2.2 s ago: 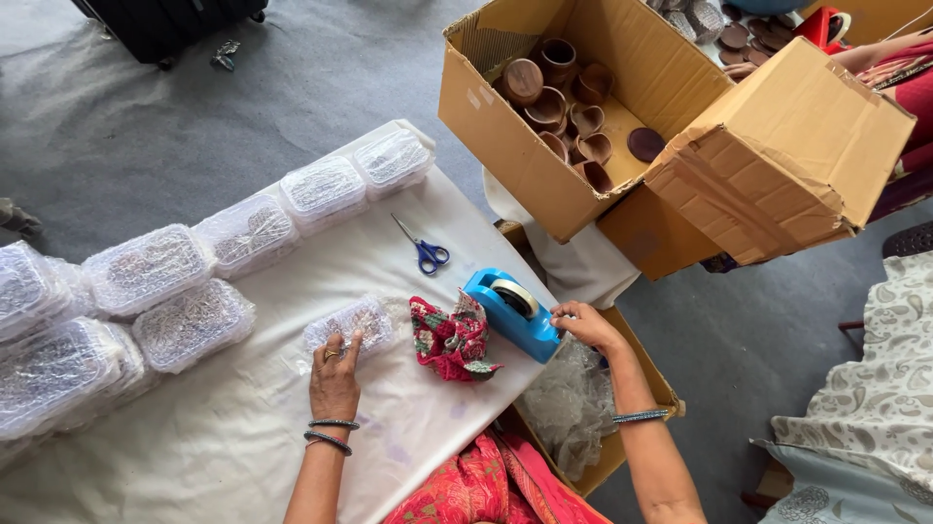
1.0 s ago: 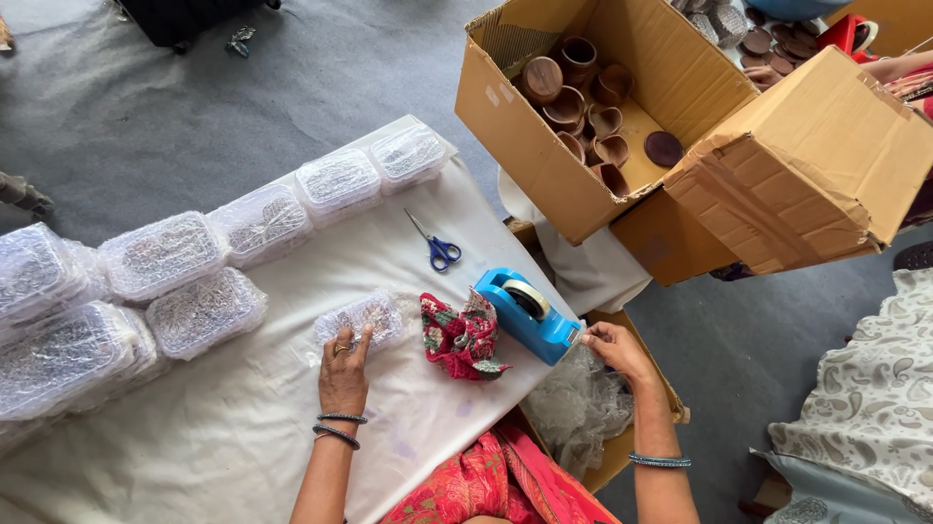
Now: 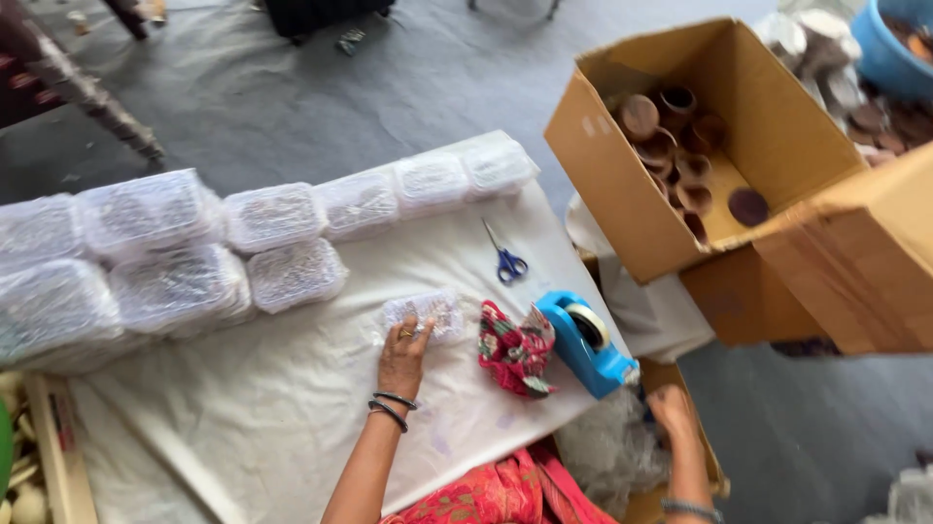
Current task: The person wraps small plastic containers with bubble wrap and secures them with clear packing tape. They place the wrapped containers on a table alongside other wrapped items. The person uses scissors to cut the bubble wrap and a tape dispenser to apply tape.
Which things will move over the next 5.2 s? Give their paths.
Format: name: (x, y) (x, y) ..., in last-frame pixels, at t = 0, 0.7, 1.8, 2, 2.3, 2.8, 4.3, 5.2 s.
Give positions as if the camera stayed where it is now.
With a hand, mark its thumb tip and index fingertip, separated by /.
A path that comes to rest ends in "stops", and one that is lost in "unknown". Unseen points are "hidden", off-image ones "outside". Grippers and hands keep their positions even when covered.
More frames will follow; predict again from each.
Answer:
strip of clear tape: (643, 393) (447, 317) (441, 319) (440, 320) hidden hidden hidden hidden
strip of clear tape: hidden hidden hidden hidden hidden hidden (618, 356) (635, 382)
left hand: (407, 352)/(429, 322) (411, 353)/(429, 323) (417, 351)/(431, 322) (418, 351)/(430, 322) (415, 349)/(426, 318) (413, 353)/(410, 318) (404, 345)/(401, 335) (404, 343)/(400, 332)
right hand: (649, 398)/(654, 399) (447, 316)/(452, 322) (442, 317)/(456, 312) (440, 319)/(461, 318) (451, 330)/(482, 329) (439, 350)/(425, 333) (622, 364)/(623, 361) (638, 390)/(640, 393)

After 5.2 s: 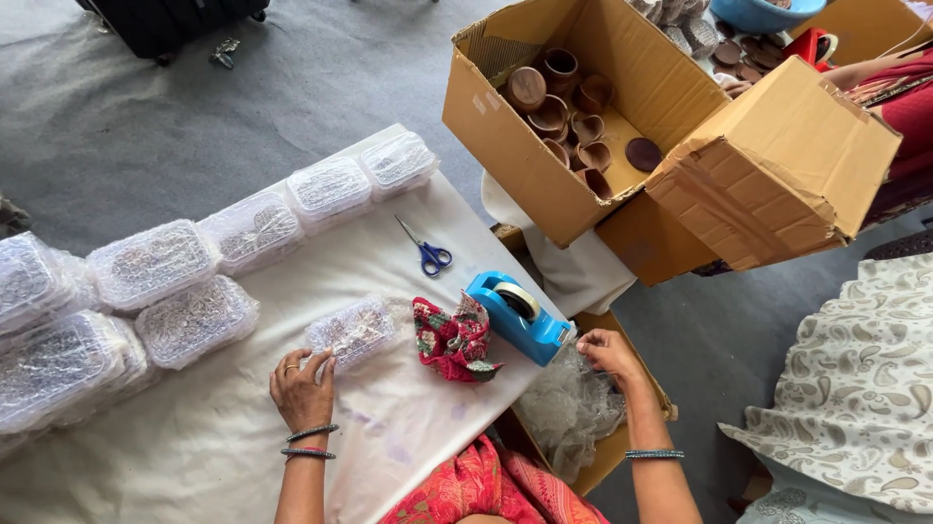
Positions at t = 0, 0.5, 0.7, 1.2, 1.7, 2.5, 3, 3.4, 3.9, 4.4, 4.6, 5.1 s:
strip of clear tape: (571, 339) (585, 352) (532, 349) (347, 349) (346, 348) hidden hidden hidden hidden hidden hidden hidden
left hand: (335, 363)/(329, 352) (331, 366)/(324, 360) (335, 365)/(329, 358) (340, 364)/(334, 358) (342, 364)/(335, 355) (336, 365)/(338, 354) (334, 350)/(336, 337) (340, 353)/(347, 353) (345, 358)/(352, 363) (349, 358)/(353, 361) (352, 359)/(355, 361) (360, 367)/(360, 363)
right hand: (576, 346)/(578, 348) (591, 352)/(593, 351) (535, 355)/(536, 351) (344, 343)/(352, 344) (346, 344)/(354, 338) (353, 360)/(342, 326) (354, 372)/(341, 339) (367, 366)/(342, 341) (392, 299)/(389, 294) (351, 340)/(353, 350) (351, 343)/(357, 348) (382, 345)/(386, 342)

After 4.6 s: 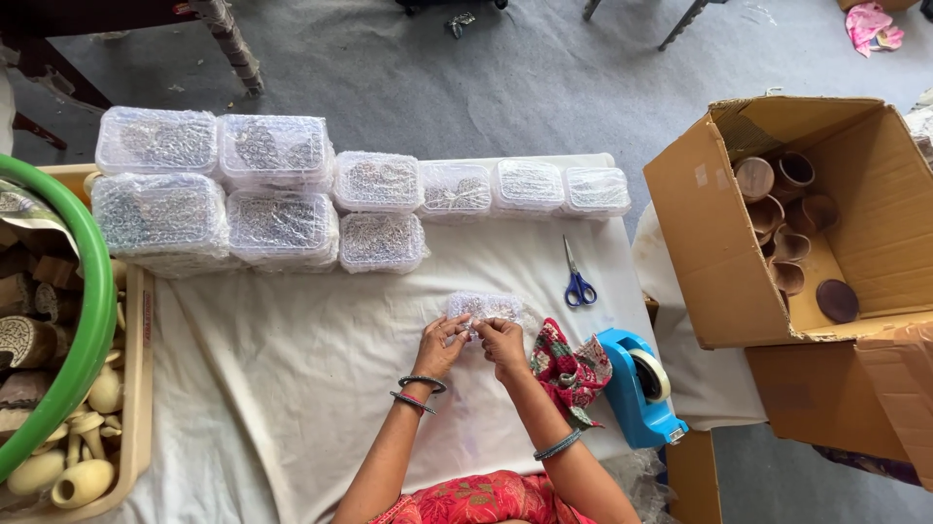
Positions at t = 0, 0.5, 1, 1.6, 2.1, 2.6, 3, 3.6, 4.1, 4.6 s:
left hand: (469, 335)/(469, 338) (476, 347)/(476, 343) (464, 347)/(470, 340) (454, 352)/(465, 316) (452, 353)/(465, 317) (454, 353)/(470, 329) stops
right hand: (475, 321)/(477, 328) (505, 339)/(508, 338) (475, 326)/(477, 321) (473, 323)/(477, 318) (478, 324)/(480, 321) (474, 324)/(477, 321) (471, 316)/(498, 279) (495, 337)/(503, 324) (499, 346)/(494, 326) (511, 362)/(504, 340)

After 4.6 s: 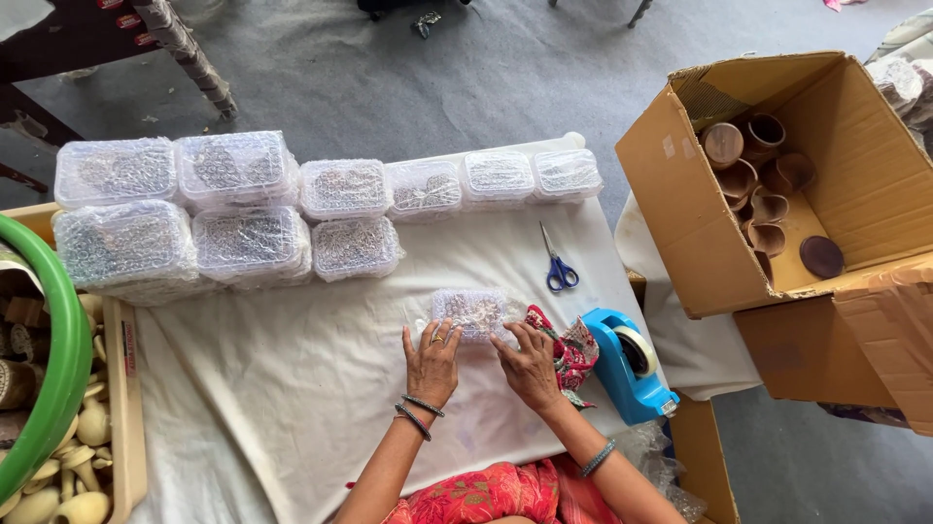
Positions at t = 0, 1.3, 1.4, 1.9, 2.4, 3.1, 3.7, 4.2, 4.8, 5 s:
left hand: (448, 356)/(458, 329) (448, 356)/(458, 328) (449, 357)/(458, 328) (447, 355)/(460, 326) (453, 360)/(454, 325) (474, 351)/(481, 319) (468, 350)/(475, 316) (462, 346)/(475, 316) (488, 342)/(486, 304) (494, 347)/(487, 291)
right hand: (501, 355)/(491, 335) (485, 319)/(493, 318) (486, 322)/(497, 321) (496, 333)/(517, 334) (493, 349)/(482, 328) (499, 343)/(502, 332) (488, 325)/(496, 328) (496, 327)/(520, 324) (533, 311)/(524, 280) (517, 311)/(507, 277)

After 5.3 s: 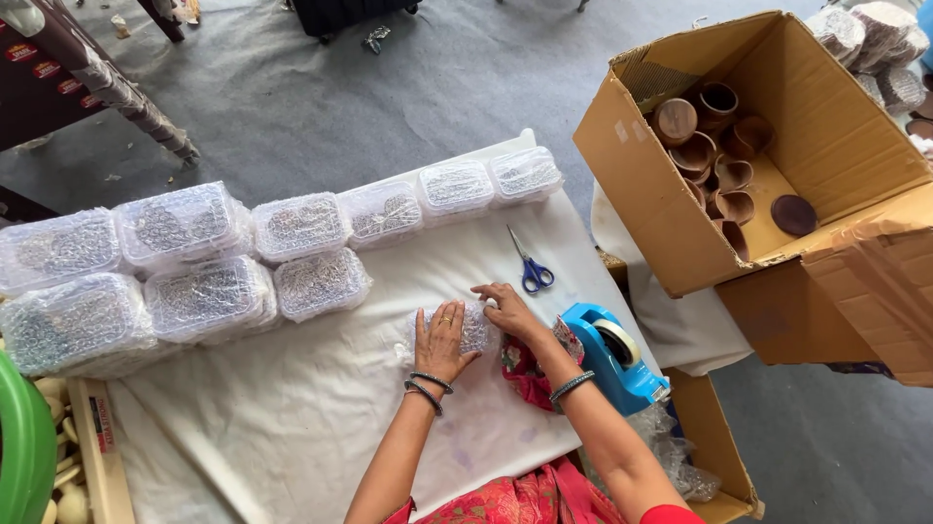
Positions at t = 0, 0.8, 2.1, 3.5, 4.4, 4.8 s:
small bubble-wrapped plastic container: (453, 327) (447, 330) (452, 306) (433, 308) stops
left hand: (479, 356)/(460, 301) (472, 353)/(446, 304) (429, 314)/(416, 292) (436, 321)/(407, 274) (429, 317)/(406, 286) (430, 318)/(411, 289)
right hand: (490, 309)/(472, 289) (464, 299)/(465, 296) (471, 314)/(469, 280) (450, 320)/(448, 280) (441, 299)/(446, 298) (455, 298)/(465, 282)

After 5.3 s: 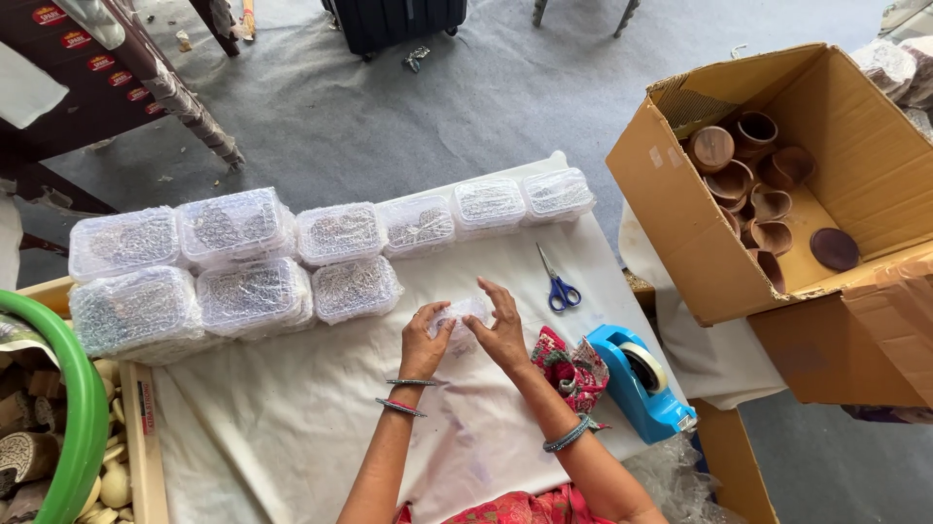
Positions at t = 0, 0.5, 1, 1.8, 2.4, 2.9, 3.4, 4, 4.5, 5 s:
right hand: (462, 319)/(481, 278) (465, 320)/(462, 314) (494, 322)/(500, 297) (479, 307)/(483, 288) (478, 325)/(476, 310) (462, 322)/(468, 296) (468, 314)/(471, 297) (467, 314)/(484, 317) (478, 315)/(479, 314) (475, 316)/(477, 314)

